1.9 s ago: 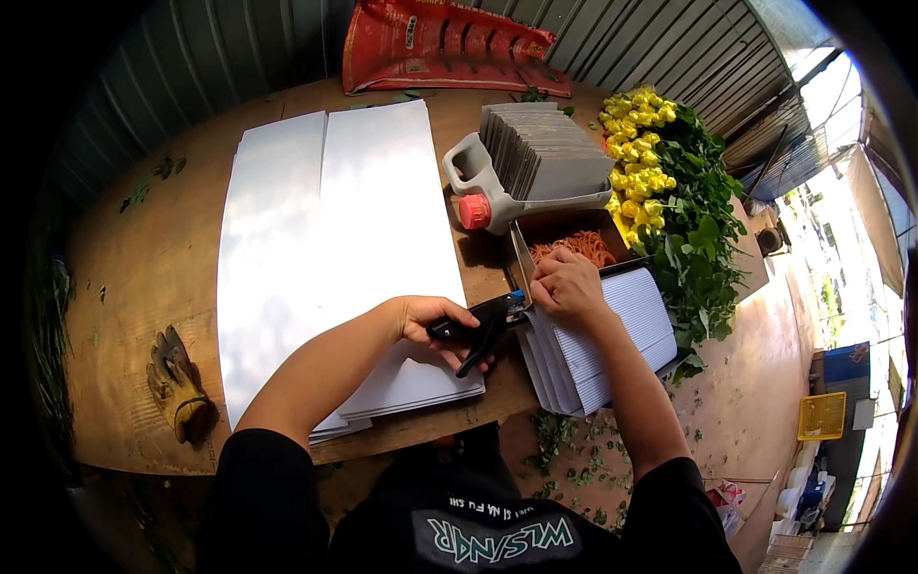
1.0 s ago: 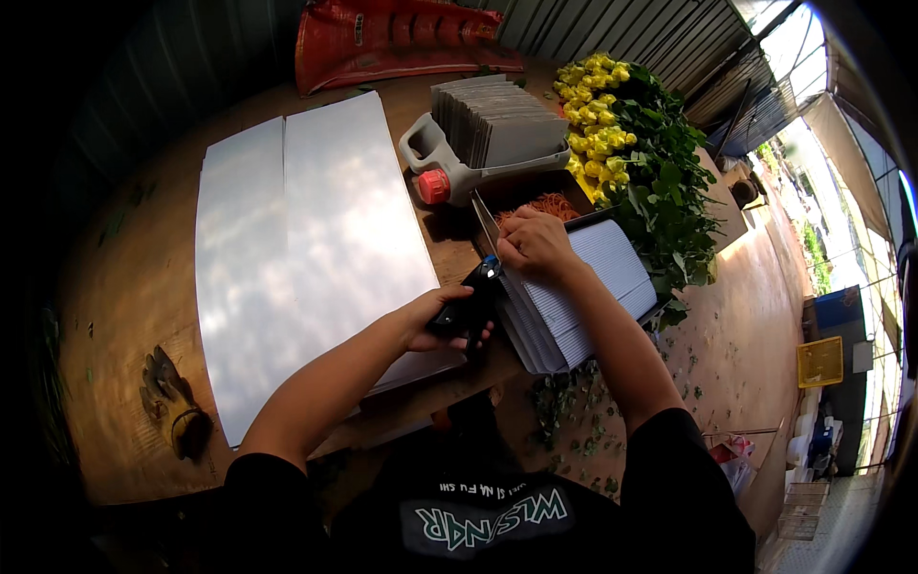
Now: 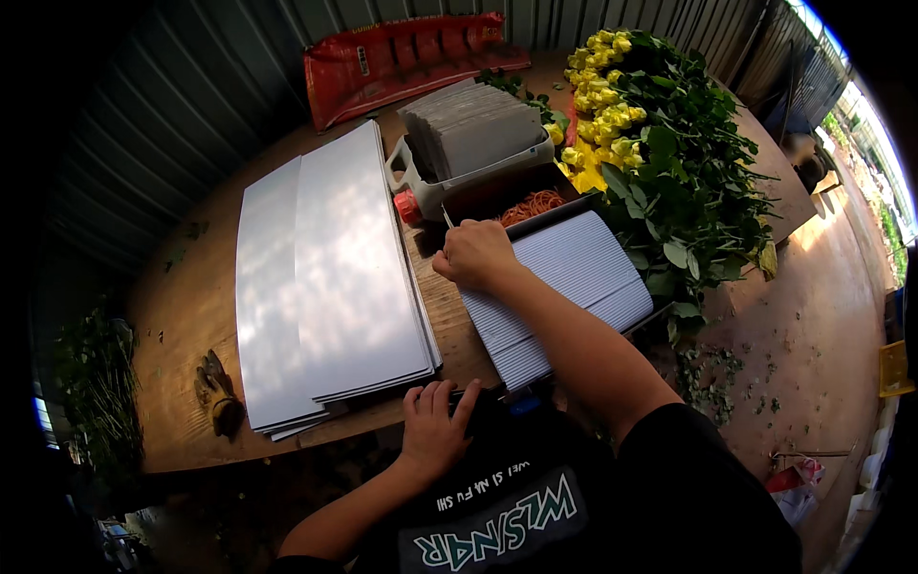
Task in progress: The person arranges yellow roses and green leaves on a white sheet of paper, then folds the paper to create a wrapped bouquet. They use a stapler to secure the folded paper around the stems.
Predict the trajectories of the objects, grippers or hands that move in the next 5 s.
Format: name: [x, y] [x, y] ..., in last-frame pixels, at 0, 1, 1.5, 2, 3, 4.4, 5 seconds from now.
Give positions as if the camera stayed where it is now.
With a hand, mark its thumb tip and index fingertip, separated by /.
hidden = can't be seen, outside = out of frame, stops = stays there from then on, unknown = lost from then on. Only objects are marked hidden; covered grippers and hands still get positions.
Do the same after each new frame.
black and blue stapler: [491, 403] [661, 243] [616, 301] [673, 225] [624, 231] [692, 349] [696, 323]
white corrugated paper wrap: [556, 298] [539, 295] [498, 313] [558, 299] [549, 320] [561, 281] [560, 286]
left hand: [468, 428]/[473, 391] [547, 221]/[532, 207] [520, 225]/[501, 233] [570, 236]/[570, 221] [588, 256]/[576, 244] [629, 314]/[629, 316] [628, 327]/[629, 326]
right hand: [439, 256]/[459, 259] [648, 282]/[635, 282] [620, 328]/[604, 339] [701, 258]/[693, 232] [651, 220]/[631, 208] [685, 357]/[679, 365] [699, 344]/[696, 344]

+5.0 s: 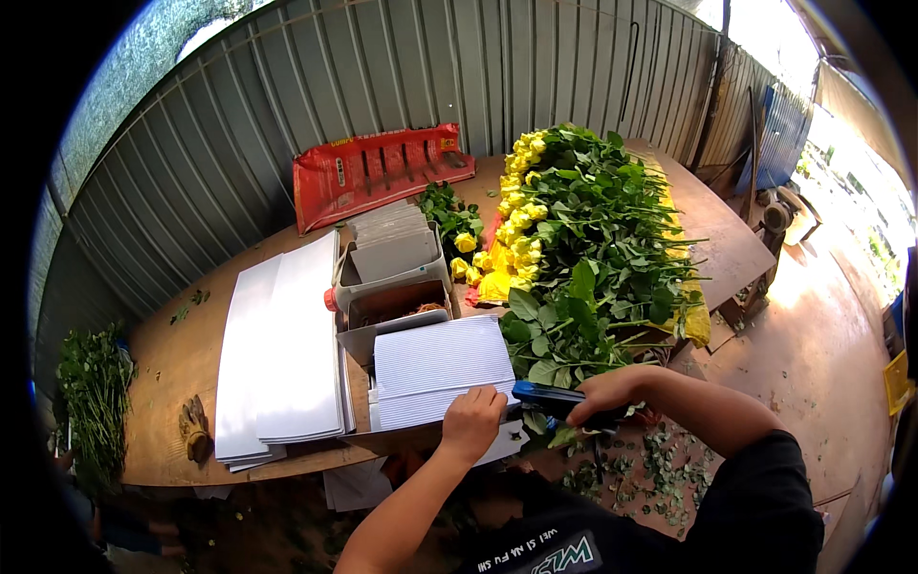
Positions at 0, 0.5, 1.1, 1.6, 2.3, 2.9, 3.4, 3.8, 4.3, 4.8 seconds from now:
black and blue stapler: [559, 400] [474, 335] [479, 323] stops
white corrugated paper wrap: [439, 373] [443, 376] [443, 376] [443, 376] [458, 382] [452, 388] [481, 394] [470, 371] [447, 364] [481, 343]
bunch of leafy rose stems: [567, 342] [567, 342] [567, 342] [567, 342] [569, 382] [565, 385] [584, 374] [572, 370] [554, 381] [581, 356]
left hand: [495, 407]/[495, 406] [435, 319]/[429, 314] [413, 313]/[408, 312] [462, 294]/[456, 294] [543, 303]/[521, 305] [561, 333]/[537, 328] [566, 386]/[570, 370] [551, 397]/[573, 348] [563, 408]/[548, 366] [557, 386]/[564, 357]
right hand: [562, 420]/[574, 421] [497, 337]/[490, 310] [466, 303]/[463, 294] [491, 311]/[490, 321] [645, 455]/[637, 456] [551, 442]/[548, 450] [595, 376]/[576, 399] [586, 384]/[578, 402] [556, 312]/[558, 319] [538, 282]/[553, 282]

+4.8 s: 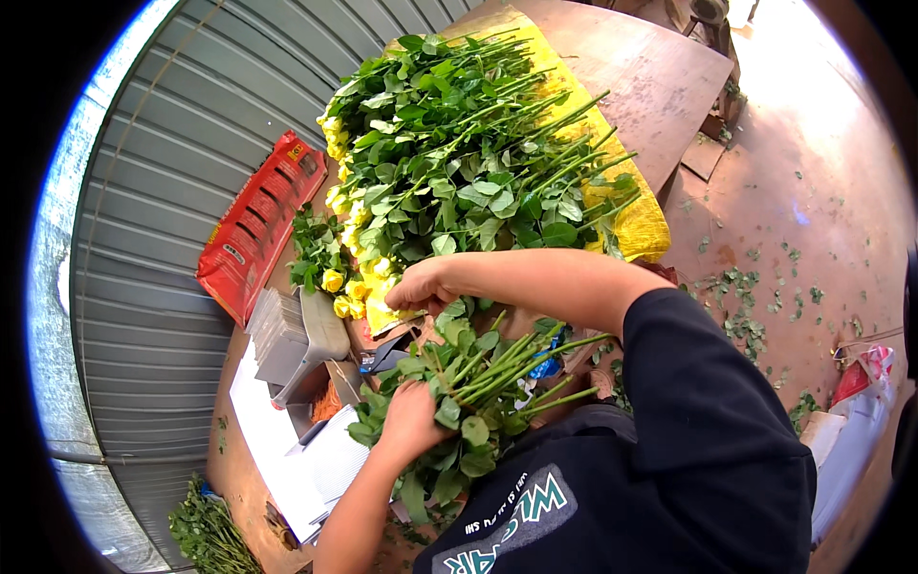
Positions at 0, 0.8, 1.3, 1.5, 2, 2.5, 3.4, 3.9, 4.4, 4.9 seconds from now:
white corrugated paper wrap: [339, 456] [346, 479] [351, 494] [349, 492] [338, 474] [336, 461] [334, 467] [345, 466] stops
bunch of leafy rose stems: [452, 402] [422, 423] [433, 407] [431, 404] [443, 402] [456, 392] [459, 392] [476, 395] [478, 387] [477, 396]
left hand: [456, 426]/[452, 388] [395, 424]/[393, 390] [417, 405]/[413, 370] [416, 405]/[416, 370] [436, 406]/[432, 367] [465, 415]/[441, 373] [464, 419]/[450, 383] [479, 411]/[464, 376] [481, 401]/[476, 376] [477, 408]/[470, 382]
right hand: [390, 311]/[403, 304] [501, 421]/[489, 406] [500, 412]/[494, 424] [499, 436]/[494, 437] [490, 413]/[488, 405] [492, 386]/[489, 395] [269, 343]/[270, 319] [509, 437]/[522, 427] [472, 342]/[478, 327] [497, 334]/[507, 321]

